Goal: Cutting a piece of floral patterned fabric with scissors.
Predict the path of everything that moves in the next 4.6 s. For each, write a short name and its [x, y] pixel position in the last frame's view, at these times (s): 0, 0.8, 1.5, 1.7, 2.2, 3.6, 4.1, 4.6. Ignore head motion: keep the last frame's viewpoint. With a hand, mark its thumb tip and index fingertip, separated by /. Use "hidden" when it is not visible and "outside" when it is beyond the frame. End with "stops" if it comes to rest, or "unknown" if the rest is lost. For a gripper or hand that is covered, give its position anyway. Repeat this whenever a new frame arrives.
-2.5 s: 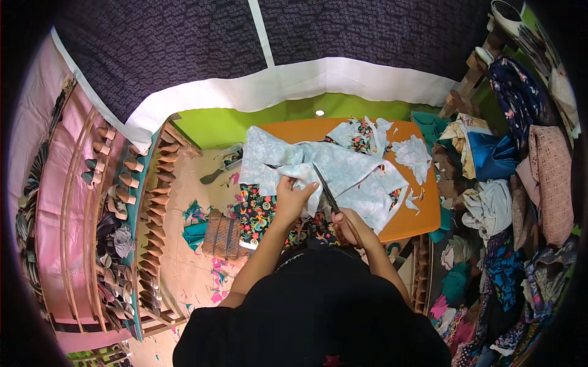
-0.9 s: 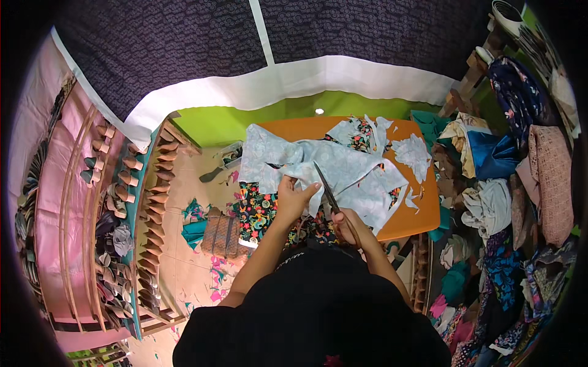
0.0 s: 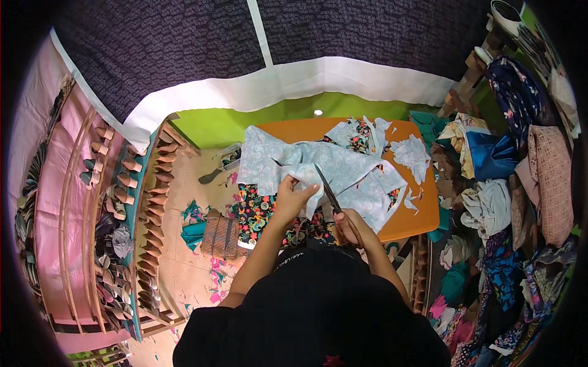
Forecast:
left hand: [317, 186]/[309, 175] [316, 181]/[316, 177] [321, 184]/[321, 179] [321, 185]/[321, 179] [323, 187]/[319, 184] [319, 188]/[318, 187] [322, 182]/[321, 181] [323, 183]/[320, 179]

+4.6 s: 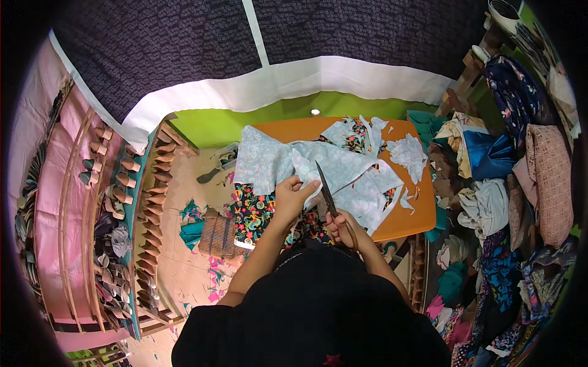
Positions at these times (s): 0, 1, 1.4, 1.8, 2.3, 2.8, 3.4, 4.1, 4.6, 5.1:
left hand: [317, 182]/[315, 179] [318, 189]/[317, 185] [317, 193]/[316, 188] [313, 179]/[312, 180] [316, 182]/[315, 181] [318, 182]/[316, 184] [318, 184]/[317, 186] [318, 190]/[317, 191] [319, 191]/[318, 191] [315, 183]/[314, 183]

